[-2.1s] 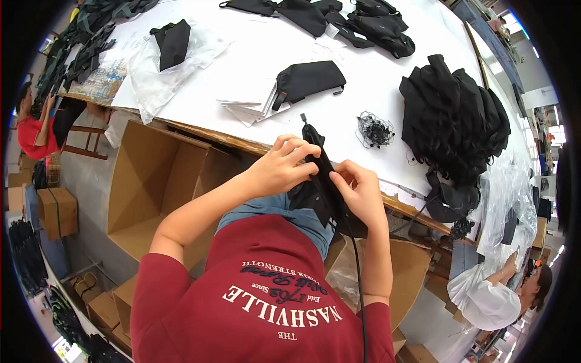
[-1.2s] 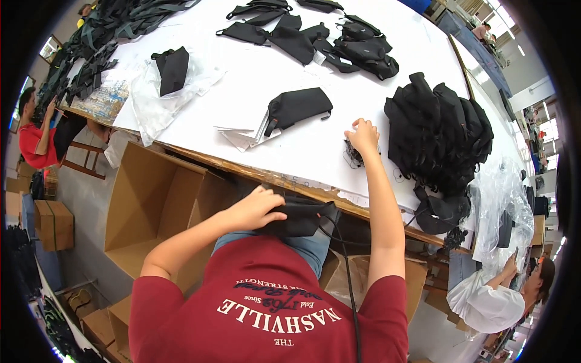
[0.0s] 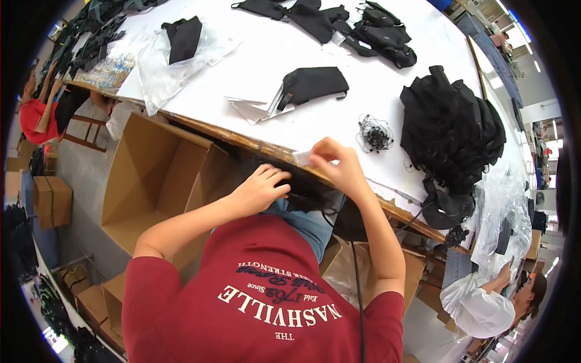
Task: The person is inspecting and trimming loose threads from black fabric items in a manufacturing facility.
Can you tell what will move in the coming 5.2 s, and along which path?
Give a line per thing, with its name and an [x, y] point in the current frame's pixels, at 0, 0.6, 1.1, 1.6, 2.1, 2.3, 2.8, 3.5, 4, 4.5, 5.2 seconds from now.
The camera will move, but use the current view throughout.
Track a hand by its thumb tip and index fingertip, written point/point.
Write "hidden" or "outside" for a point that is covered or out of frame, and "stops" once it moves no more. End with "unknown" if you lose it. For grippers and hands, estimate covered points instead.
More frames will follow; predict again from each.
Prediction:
black zippered pouch: [304, 189] [299, 175] [338, 140] [351, 136] [306, 123] [301, 123] [272, 109] [304, 127] [299, 129] [306, 133] [291, 133]
black card hang tag: hidden hidden hidden hidden hidden [329, 185] [367, 182] [359, 151] [353, 144] [333, 146] hidden
left hand: [284, 196]/[284, 188] [286, 191]/[290, 182] [322, 100]/[323, 95] [320, 79]/[313, 64] [284, 117]/[311, 120] [277, 115]/[304, 115] [248, 104]/[275, 99] [290, 128]/[299, 122] [293, 129]/[298, 120] [303, 146]/[308, 130] [289, 137]/[294, 124]
right hand: [315, 156]/[318, 152] [322, 174]/[322, 162] [351, 155]/[353, 149] [372, 160]/[374, 152] [321, 186]/[341, 149] [317, 188]/[326, 169] [359, 182]/[358, 181] [366, 156]/[370, 152] [357, 149]/[366, 142] [335, 156]/[339, 142] [330, 180]/[332, 174]

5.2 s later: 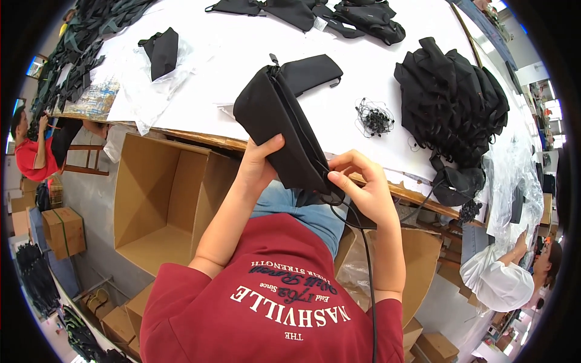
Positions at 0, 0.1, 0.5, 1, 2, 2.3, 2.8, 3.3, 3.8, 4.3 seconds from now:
black zippered pouch: [283, 132] [282, 131] [278, 129] [288, 131] [294, 133] [290, 131] [304, 135] [326, 172] [342, 183] [342, 210]
left hand: [282, 137]/[286, 121] [280, 137]/[284, 121] [272, 136]/[279, 119] [291, 140]/[291, 122] [285, 121]/[300, 120] [287, 124]/[295, 114] [308, 143]/[304, 120] [336, 177]/[337, 150] [330, 169]/[321, 134] [327, 178]/[329, 169]
right hand: [331, 175]/[333, 168] [333, 178]/[337, 173] [339, 194]/[344, 184] [332, 194]/[335, 179] [325, 193]/[329, 192] [330, 185]/[335, 175] [345, 192]/[351, 169] [366, 153]/[368, 124] [353, 165]/[363, 148] [347, 171]/[354, 169]

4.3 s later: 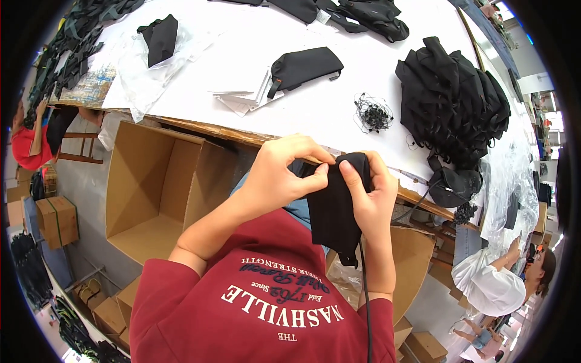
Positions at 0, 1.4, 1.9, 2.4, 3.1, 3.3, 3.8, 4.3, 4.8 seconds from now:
black zippered pouch: [336, 204] [329, 205] [330, 206] [328, 208] [332, 211] [332, 207] [328, 207] [338, 217] [321, 155]
left hand: [322, 171]/[324, 161] [319, 171]/[318, 167] [315, 175]/[316, 167] [307, 171]/[312, 167] [308, 181]/[311, 177] [307, 162]/[310, 161] [301, 151]/[303, 153] [311, 201]/[330, 166] [297, 141]/[293, 115]
right hand: [343, 164]/[350, 163] [333, 165]/[340, 167] [334, 163]/[341, 168] [329, 164]/[338, 169] [326, 170]/[339, 174] [333, 166]/[342, 169] [336, 165]/[344, 167] [334, 160]/[318, 164] [372, 159]/[367, 137]

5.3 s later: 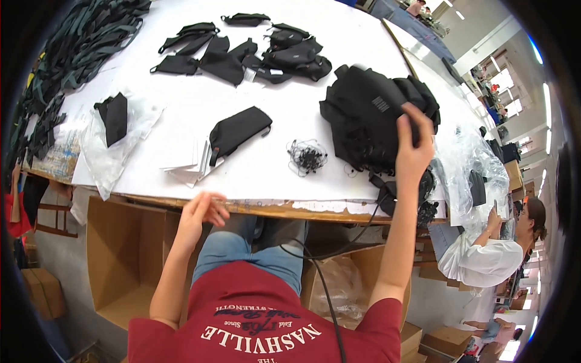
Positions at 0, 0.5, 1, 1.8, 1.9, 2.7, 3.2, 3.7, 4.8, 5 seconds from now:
black zippered pouch: [377, 102] [388, 90] [388, 87] hidden hidden hidden hidden hidden hidden hidden
black and white card hang tag: hidden [182, 146] [182, 146] [173, 142] [166, 143] [203, 199] [212, 201] [218, 205] [246, 222] [249, 228]
black tag string: hidden hidden hidden hidden hidden [336, 170] [327, 170] [332, 171] [278, 213] [284, 213]
left hand: [207, 195]/[224, 200] [192, 159]/[197, 161] [186, 148]/[165, 129] [173, 144]/[155, 128] [169, 145]/[154, 130] [199, 198]/[198, 183] [220, 210]/[212, 188] [229, 218]/[224, 201] [255, 224]/[251, 212] [257, 224]/[258, 216]
right hand: [402, 119]/[406, 111] [386, 98]/[391, 78] [330, 157]/[334, 155] [347, 115]/[352, 117] [338, 133]/[343, 135] [339, 172]/[343, 172] [330, 169]/[333, 172] [332, 173]/[337, 173] [275, 215]/[278, 212] [276, 215]/[279, 210]

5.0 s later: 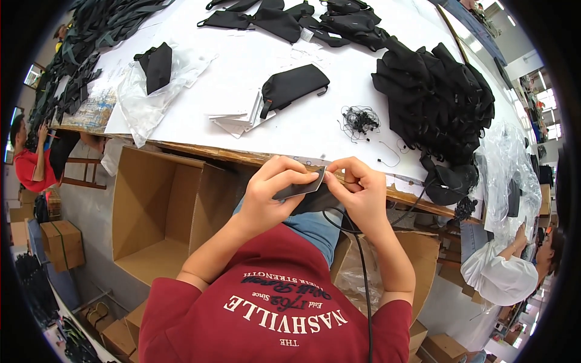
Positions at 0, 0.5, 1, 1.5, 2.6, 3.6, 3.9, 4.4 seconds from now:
black zippered pouch: [294, 86] [294, 86] [295, 84] [297, 110] [293, 137] [295, 141] [307, 160] [309, 153]
black and white card hang tag: [300, 185] [302, 204] [313, 171] [327, 175] [309, 187] [313, 194] [350, 160] [352, 148]
black tag string: [336, 176] [314, 183] [319, 156] [321, 145] [315, 168] [328, 171] hidden hidden
left hand: [305, 184]/[309, 175] [305, 185]/[306, 187] [284, 114]/[274, 109] [302, 136]/[297, 135] [304, 174]/[303, 172] [321, 173]/[321, 171] [305, 152]/[321, 144] [300, 161]/[303, 152]
right hand: [327, 177]/[331, 172] [314, 192]/[318, 185] [322, 169]/[319, 174] [321, 157]/[322, 160] [333, 168]/[331, 161] [333, 173]/[339, 161] [354, 171]/[360, 162] [366, 175]/[360, 155]

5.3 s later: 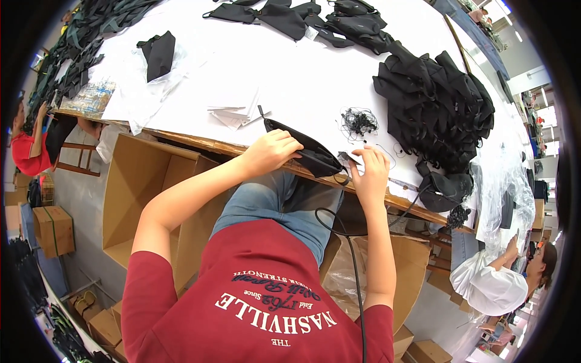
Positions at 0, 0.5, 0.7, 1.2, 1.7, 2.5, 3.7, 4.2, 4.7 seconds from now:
black zippered pouch: [306, 150] [307, 147] [304, 154] [319, 184] [317, 213] [297, 212] [333, 163] [311, 150] [317, 196]
black and white card hang tag: [351, 162] [375, 180] [395, 200] [410, 188] [389, 170] hidden hidden hidden hidden
left hand: [297, 157]/[298, 149] [295, 154]/[296, 147] [290, 165]/[302, 158] [301, 186]/[318, 180] [300, 226]/[313, 215] [285, 214]/[295, 205] [319, 148]/[323, 123] [308, 154]/[316, 142] [319, 199]/[327, 171]
right hand: [353, 165]/[356, 154] [380, 169]/[382, 166] [395, 189]/[392, 183] [417, 183]/[408, 180] [396, 167]/[388, 174] [301, 217]/[310, 216] [341, 191]/[344, 182] [364, 175]/[349, 175] [364, 165]/[369, 162]

